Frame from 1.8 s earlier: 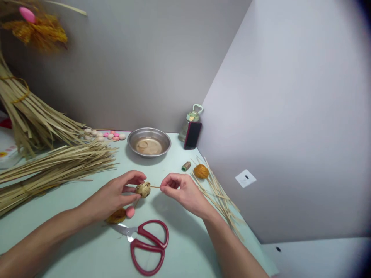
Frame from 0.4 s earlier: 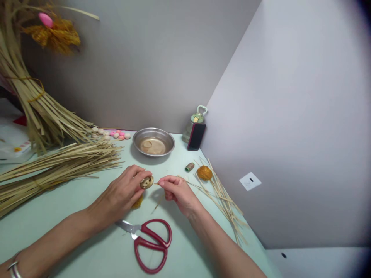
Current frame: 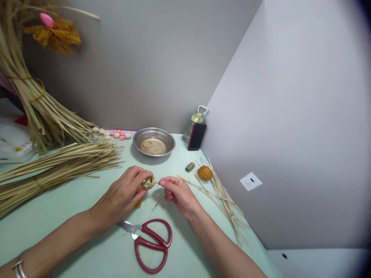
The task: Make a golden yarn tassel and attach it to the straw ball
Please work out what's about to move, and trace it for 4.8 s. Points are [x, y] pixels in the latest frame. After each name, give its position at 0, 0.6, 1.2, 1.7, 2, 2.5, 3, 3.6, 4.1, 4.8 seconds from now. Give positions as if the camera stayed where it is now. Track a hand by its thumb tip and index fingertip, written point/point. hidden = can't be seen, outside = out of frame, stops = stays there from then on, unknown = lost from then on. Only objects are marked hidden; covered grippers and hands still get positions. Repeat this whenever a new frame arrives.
left hand: [140, 186]/[155, 178] [141, 189]/[156, 181] [144, 189]/[155, 186] [150, 187]/[152, 183] [149, 188]/[151, 184] [147, 188]/[151, 184] [145, 185]/[152, 185] [145, 184]/[143, 188] [147, 185]/[147, 188] [143, 181]/[141, 185]
right hand: [160, 182]/[159, 185] [157, 183]/[158, 186] [157, 182]/[156, 185] [158, 183]/[159, 183] [157, 183]/[160, 183] [157, 183]/[156, 178] [154, 185]/[154, 181] [152, 188]/[154, 184] [153, 185]/[155, 183] [161, 184]/[156, 189]

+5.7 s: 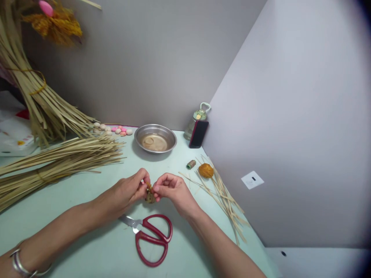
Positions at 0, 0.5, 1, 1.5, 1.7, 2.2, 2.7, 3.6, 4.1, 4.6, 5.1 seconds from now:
woven straw ball with pink bead and golden tassel: [150, 195] [149, 196] [152, 196] [151, 196] [148, 197] [150, 196] [152, 200] [148, 209] [146, 203] [149, 198] [156, 200]
left hand: [148, 184]/[146, 189] [148, 186]/[144, 190] [150, 188]/[159, 178] [149, 187]/[153, 192] [148, 184]/[149, 191] [153, 178]/[152, 188] [145, 184]/[149, 188] [146, 197]/[141, 199] [147, 186]/[140, 190] [154, 181]/[141, 185] unknown
right hand: [153, 188]/[156, 187] [150, 190]/[149, 192] [154, 189]/[155, 193] [152, 189]/[152, 193] [149, 193]/[149, 193] [152, 186]/[150, 188] [153, 189]/[151, 193] [149, 199]/[145, 201] [150, 192]/[147, 195] [154, 187]/[155, 190] [159, 189]/[157, 192]

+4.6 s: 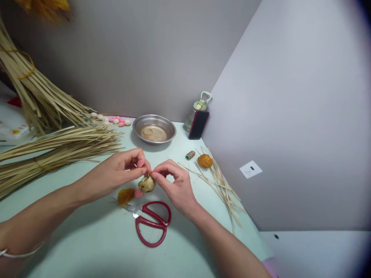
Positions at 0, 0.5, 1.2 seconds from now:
woven straw ball with pink bead and golden tassel: [147, 184] [153, 185] [129, 166]
right hand: [152, 174]/[153, 177] [156, 175]/[155, 178] [163, 170]/[160, 176]

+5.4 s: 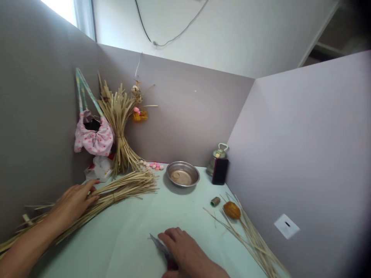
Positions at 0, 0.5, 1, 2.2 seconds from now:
red-handled scissors: [168, 256] [204, 223] [196, 218] [196, 218]
bundle of flat straw strips: [84, 198] [94, 199] [105, 200] [142, 226]
right hand: outside/[159, 240] [187, 232]/[179, 226] [178, 225]/[173, 228] [187, 185]/[186, 179]

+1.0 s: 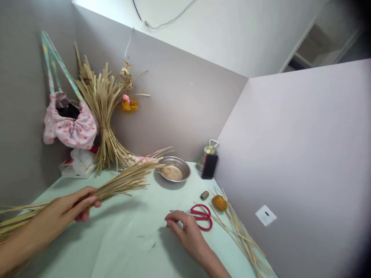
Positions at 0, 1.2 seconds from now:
bundle of flat straw strips: [87, 200] [131, 224]
left hand: [99, 198]/[103, 209] [138, 228]/[131, 238]
right hand: [170, 221]/[165, 224] [182, 182]/[181, 175]

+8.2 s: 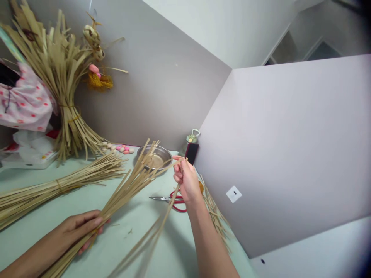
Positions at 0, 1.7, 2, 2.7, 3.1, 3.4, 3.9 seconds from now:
bundle of flat straw strips: [103, 216] [95, 216] [94, 217] [94, 220] stops
small bunch of loose straw strips: [170, 205] [182, 200] [177, 210] [162, 218] [162, 218] [163, 219] [165, 228]
left hand: [107, 221]/[106, 229] [104, 214]/[102, 224] [103, 212]/[105, 221] [106, 214]/[98, 231] [109, 216]/[97, 232] [110, 218]/[99, 232] [109, 215]/[108, 226]
right hand: [182, 156]/[175, 158] [199, 155]/[198, 158] [179, 163]/[179, 167] [148, 178]/[149, 177] [147, 176]/[150, 172] [147, 178]/[147, 181] [148, 177]/[147, 181]

